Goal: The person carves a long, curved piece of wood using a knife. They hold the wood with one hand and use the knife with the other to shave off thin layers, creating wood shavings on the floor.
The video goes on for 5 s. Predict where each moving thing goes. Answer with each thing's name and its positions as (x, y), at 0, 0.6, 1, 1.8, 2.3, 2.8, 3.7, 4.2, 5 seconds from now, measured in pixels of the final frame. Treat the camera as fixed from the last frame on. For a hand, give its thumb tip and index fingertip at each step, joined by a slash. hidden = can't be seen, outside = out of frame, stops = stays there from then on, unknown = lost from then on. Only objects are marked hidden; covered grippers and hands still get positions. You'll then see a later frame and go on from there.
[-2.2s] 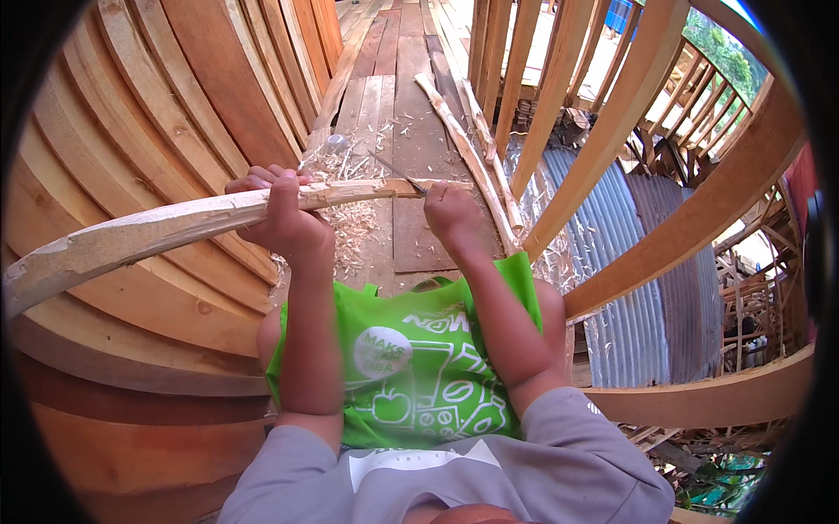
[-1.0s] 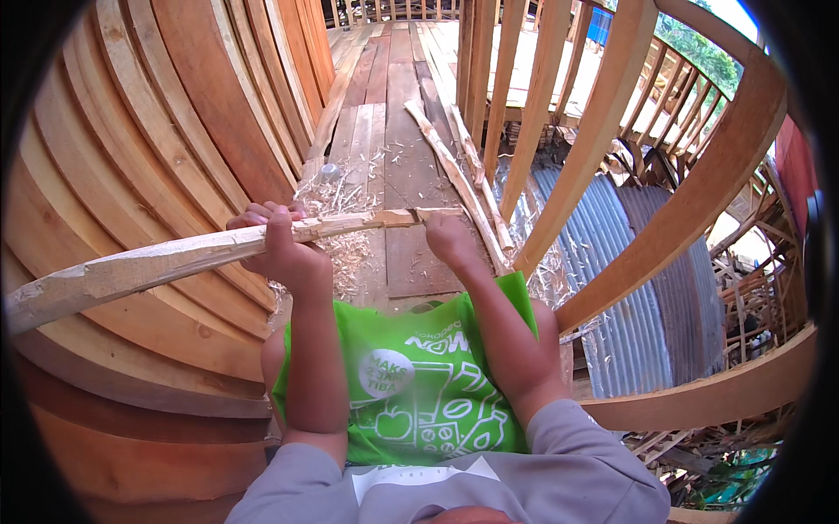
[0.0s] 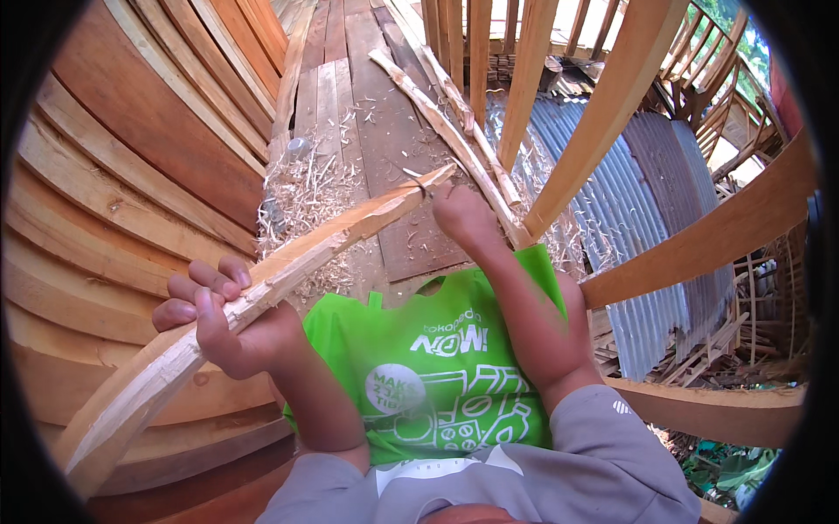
long curved piece of wood: (243, 304) (241, 278) (270, 248) (274, 224) (279, 224) (270, 230) (277, 238) stops
carving knife: (421, 186) (426, 165) (434, 156) (401, 163) (418, 161) (387, 175) (450, 160) (397, 166) (408, 173)
left hand: (204, 297)/(190, 311) (206, 282)/(187, 291) (241, 251)/(217, 260) (274, 216)/(252, 218) (272, 218)/(251, 218) (270, 221)/(250, 221) (282, 228)/(259, 224) (272, 235)/(248, 232) (278, 234)/(252, 230)
right hand: (447, 188)/(453, 211) (451, 168)/(464, 192) (458, 158)/(467, 184) (433, 169)/(435, 198) (442, 164)/(443, 192) (436, 164)/(438, 195) (464, 160)/(463, 189) (422, 173)/(430, 199) (440, 170)/(444, 204)

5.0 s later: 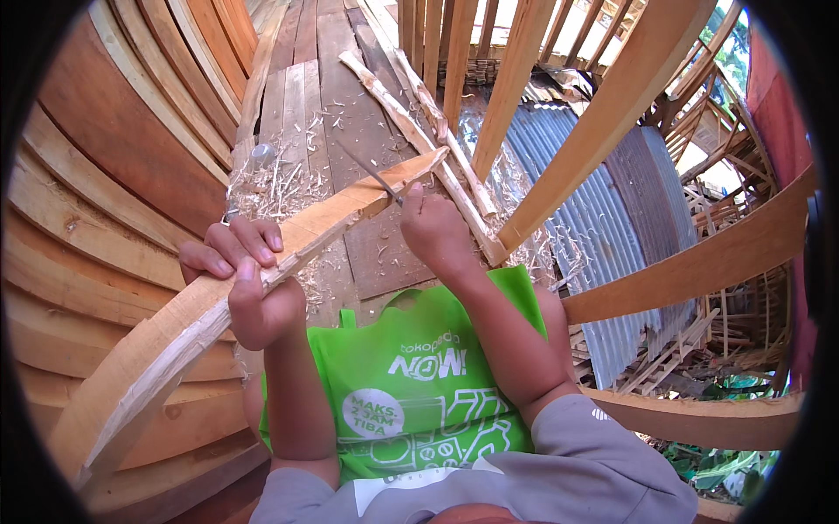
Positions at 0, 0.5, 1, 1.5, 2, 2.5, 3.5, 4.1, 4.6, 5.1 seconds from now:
long curved piece of wood: (244, 278) (238, 282) (232, 283) (232, 292) (215, 280) (216, 264) (220, 266) (222, 291) stops
carving knife: (385, 186) (403, 172) (445, 165) (440, 131) (494, 150) (568, 183) (447, 264) hidden (493, 6) (427, 74)
green printed tote bag: (410, 386) (410, 386) (410, 386) (410, 386) (410, 395) (419, 404) (419, 264) (500, 161) (501, 47) (375, 122)
left hand: (249, 270)/(219, 264) (251, 264)/(223, 264) (256, 263)/(224, 262) (258, 260)/(229, 261) (264, 237)/(234, 242) (261, 221)/(233, 232) (272, 229)/(240, 234) (265, 246)/(233, 250) (285, 244)/(248, 252) (279, 248)/(244, 248)
right hand: (419, 184)/(421, 219) (433, 176)/(433, 203) (459, 174)/(461, 200) (435, 138)/(460, 192) (489, 277)/(512, 261) (555, 206)/(553, 215) (453, 279)/(459, 273) outside unknown

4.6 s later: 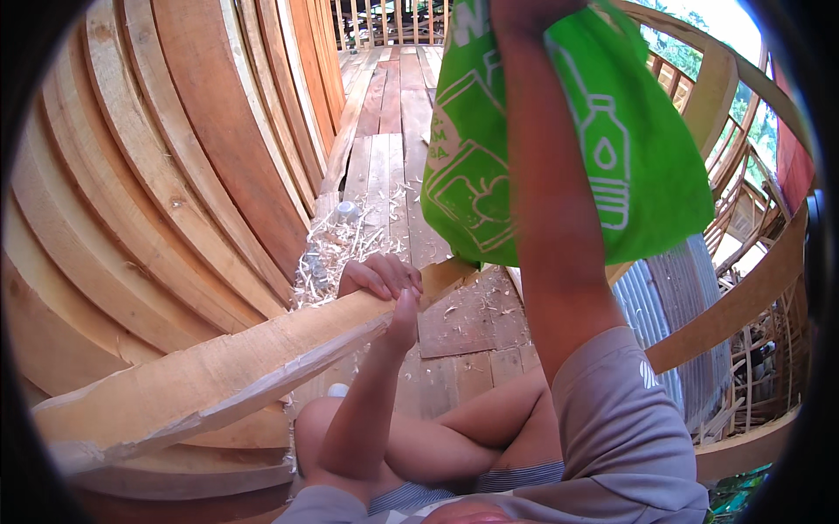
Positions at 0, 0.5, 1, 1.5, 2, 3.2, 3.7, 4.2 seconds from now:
long curved piece of wood: (354, 318) (353, 316) (355, 308) (378, 301) (346, 290) (322, 261) (309, 266) (312, 266)
carving knife: (573, 130) (512, 173) (472, 248) (514, 247) (591, 316) (588, 280) (569, 343) (591, 369)
green printed tote bag: (564, 151) (451, 205) (460, 212) stops
left hand: (413, 286)/(379, 286) (413, 287)/(379, 281) (388, 285)/(360, 283) (379, 290)/(360, 288) (383, 272)/(357, 269) (386, 243)/(370, 252) (373, 249)/(357, 246) (385, 248)/(367, 252)
right hand: outside (486, 175)/(508, 199) (487, 261)/(487, 271) (506, 275)/(513, 284) (590, 343)/(596, 354) (637, 272)/(656, 300) (622, 336)/(636, 342) (648, 363)/(654, 354)

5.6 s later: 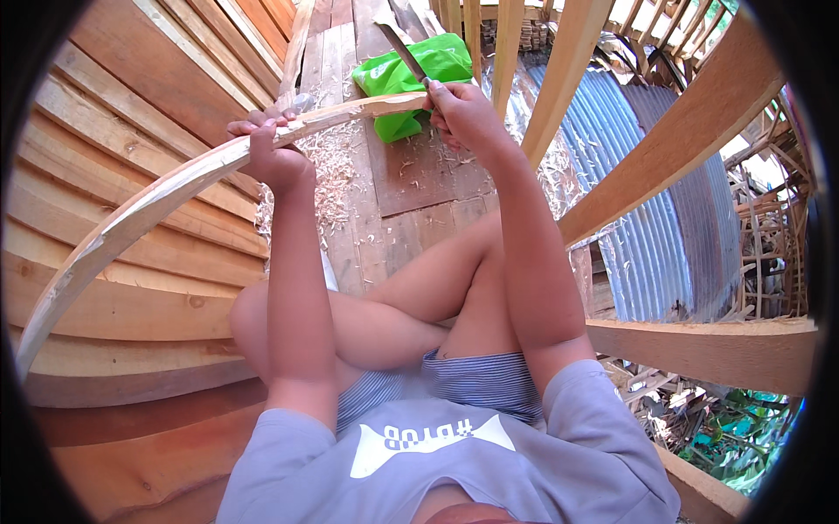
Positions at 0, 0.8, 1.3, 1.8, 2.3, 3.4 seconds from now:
long curved piece of wood: (246, 147) (263, 146) (267, 142) stops
carving knife: (416, 68) (422, 112) (430, 105) (390, 114) (439, 107) (405, 105)
left hand: (274, 124)/(252, 130) (275, 133)/(257, 135) (275, 141)/(255, 135) stops
right hand: (430, 83)/(430, 109) (431, 129)/(437, 142) (444, 115)/(443, 139) (421, 120)/(422, 142) (451, 117)/(448, 140) (428, 114)/(426, 136)

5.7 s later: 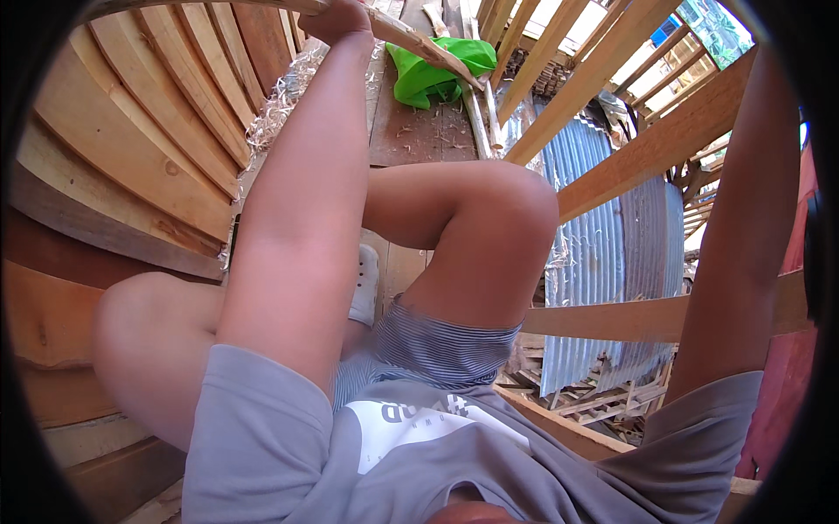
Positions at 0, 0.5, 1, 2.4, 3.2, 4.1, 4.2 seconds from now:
long curved piece of wood: (321, 7) outside outside outside outside outside outside
carving knife: hidden hidden hidden outside (422, 25) (366, 6) (363, 6)
green printed tote bag: (437, 69) (437, 69) (437, 69) outside (420, 30) stops

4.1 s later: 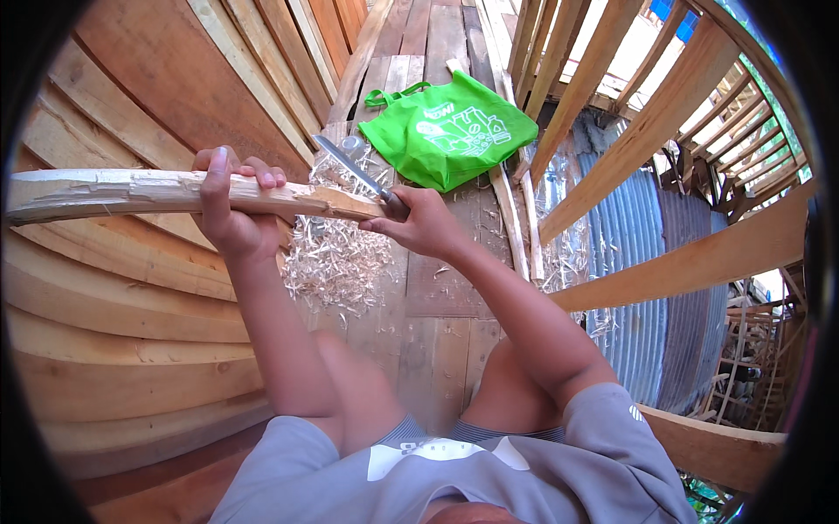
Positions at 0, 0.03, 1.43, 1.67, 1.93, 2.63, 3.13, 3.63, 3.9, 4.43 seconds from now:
long curved piece of wood: (216, 193) (212, 191) (253, 220) (245, 232) (244, 245) (246, 259) (248, 255) (243, 260) stops
carving knife: (374, 185) (370, 187) (373, 204) (364, 206) (410, 205) (414, 211) (366, 213) (349, 217) (356, 214) (367, 214)
left hand: (213, 155)/(224, 164) (208, 153)/(217, 165) (248, 192)/(255, 201) (239, 208)/(241, 214) (250, 221)/(245, 223) (257, 245)/(252, 241) (242, 226)/(240, 237) (239, 225)/(241, 237) (247, 226)/(247, 237) (248, 228)/(239, 240)
right hand: (364, 229)/(392, 219) (362, 232)/(390, 220) (407, 197)/(417, 229) (395, 203)/(406, 232) (427, 207)/(437, 229) (431, 209)/(437, 240) (392, 210)/(407, 240) (380, 213)/(397, 243) (402, 209)/(417, 238) (395, 212)/(409, 244)

